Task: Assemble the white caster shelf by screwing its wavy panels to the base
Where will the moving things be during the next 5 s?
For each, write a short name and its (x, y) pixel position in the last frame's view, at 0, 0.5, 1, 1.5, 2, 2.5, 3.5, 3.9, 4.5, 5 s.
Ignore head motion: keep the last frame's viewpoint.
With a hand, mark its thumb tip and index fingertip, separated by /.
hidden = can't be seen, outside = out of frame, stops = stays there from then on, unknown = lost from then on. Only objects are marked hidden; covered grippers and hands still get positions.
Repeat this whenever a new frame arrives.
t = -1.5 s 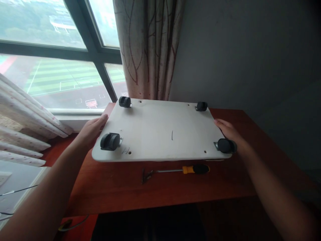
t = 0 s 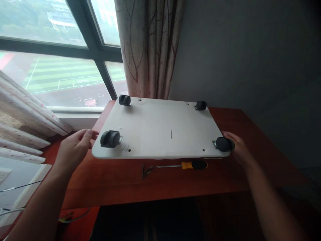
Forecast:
yellow and black screwdriver: (187, 165) (187, 165) (187, 165) (189, 168) (210, 168) (192, 184) (208, 172) (228, 162) (273, 140) (259, 140)
dark metal screw: hidden hidden hidden hidden hidden (144, 179) (154, 173) (210, 141) (206, 146) (205, 147)
left hand: (95, 132)/(98, 135) (135, 176)/(136, 175) (147, 173)/(149, 168) (148, 170)/(150, 168) (157, 173)/(158, 169) (142, 179)/(140, 174) (155, 174)/(157, 170) (202, 146)/(209, 142) (203, 148)/(209, 147) (203, 149)/(207, 147)
right hand: (223, 134)/(219, 133) (215, 164)/(212, 162) (201, 172)/(200, 162) (203, 173)/(201, 165) (230, 173)/(226, 167) (212, 178)/(208, 172) (232, 169)/(226, 165) unknown

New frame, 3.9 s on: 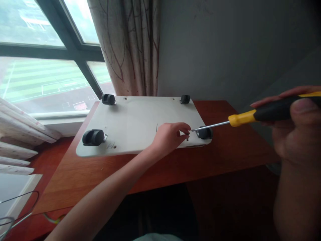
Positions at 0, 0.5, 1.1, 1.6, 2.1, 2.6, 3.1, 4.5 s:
yellow and black screwdriver: (203, 147) (227, 122) (219, 123) (214, 122) (209, 121) (207, 120) (203, 121) (204, 123)
dark metal screw: (190, 131) (188, 137) (188, 138) (188, 138) (188, 138) (187, 140) (185, 140) (184, 140)
left hand: (184, 137)/(190, 133) (186, 139)/(191, 137) (186, 140)/(190, 138) (186, 139)/(191, 137) (186, 140)/(191, 137) (168, 145)/(173, 141) (158, 167)/(162, 160) (156, 170)/(161, 170)

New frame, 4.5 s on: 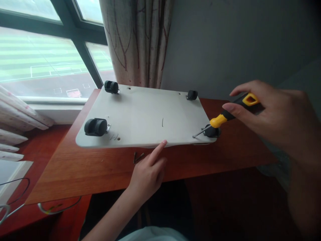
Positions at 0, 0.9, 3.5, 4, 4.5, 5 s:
yellow and black screwdriver: (220, 120) (218, 119) (233, 113) (227, 84) (222, 59) (196, 64)
dark metal screw: hidden hidden (176, 138) (178, 120) (183, 87) (181, 90)
left hand: (160, 165)/(165, 165) (160, 166)/(165, 166) (174, 141)/(176, 140) (176, 122)/(177, 122) (180, 91)/(184, 91) (179, 92)/(182, 91)
right hand: (225, 107)/(231, 95) (224, 110)/(233, 100) (264, 93)/(263, 87) unknown

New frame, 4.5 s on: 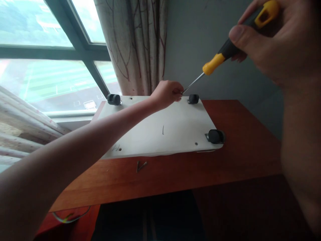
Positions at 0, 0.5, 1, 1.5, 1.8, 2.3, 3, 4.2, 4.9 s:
yellow and black screwdriver: (215, 64) (193, 69) (190, 75) (191, 75) (190, 73) (190, 74) stops
left hand: (179, 97)/(182, 97) (180, 96)/(182, 95) (175, 104)/(179, 101) (152, 146)/(155, 141) (148, 155)/(153, 149) stops
right hand: (230, 35)/(237, 13) (190, 53)/(197, 46) (188, 62)/(191, 58) (187, 61)/(193, 59) (189, 63)/(190, 57) (186, 58)/(192, 57) (189, 64)/(186, 59) (191, 64)/(188, 58) (193, 65)/(189, 59)

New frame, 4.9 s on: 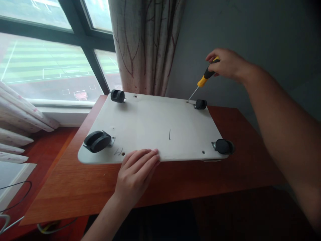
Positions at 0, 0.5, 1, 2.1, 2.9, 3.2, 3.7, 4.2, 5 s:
yellow and black screwdriver: (203, 81) (200, 80) (200, 80) (200, 81) (200, 81) (199, 82) (199, 82) (203, 100) (173, 175)
left hand: (155, 162)/(161, 158) (155, 162)/(160, 159) (155, 162)/(161, 158) (154, 162)/(161, 159) (155, 162)/(161, 159) (155, 162)/(161, 159) (155, 162)/(161, 159) (129, 175)/(135, 168) (143, 177)/(145, 172)
right hand: (207, 70)/(204, 63) (203, 71)/(201, 60) (201, 68)/(202, 59) (204, 71)/(202, 61) (198, 68)/(203, 64) (202, 72)/(200, 64) (200, 69)/(203, 61) (220, 76)/(225, 55) (175, 165)/(176, 141)

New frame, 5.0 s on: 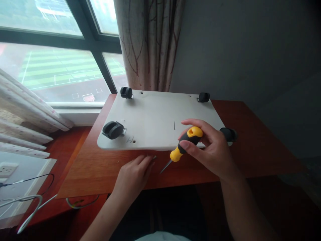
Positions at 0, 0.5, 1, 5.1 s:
yellow and black screwdriver: (178, 153) (183, 155) (186, 150) (115, 109)
dark metal screw: (153, 159) (144, 152) (131, 143) (137, 143)
left hand: (151, 163)/(153, 159) (148, 162)/(156, 154) (130, 148)/(131, 143) (123, 115)/(81, 77)
right hand: (180, 144)/(180, 126) (188, 145)/(188, 128) (196, 137)/(196, 122) (236, 148)/(228, 145)

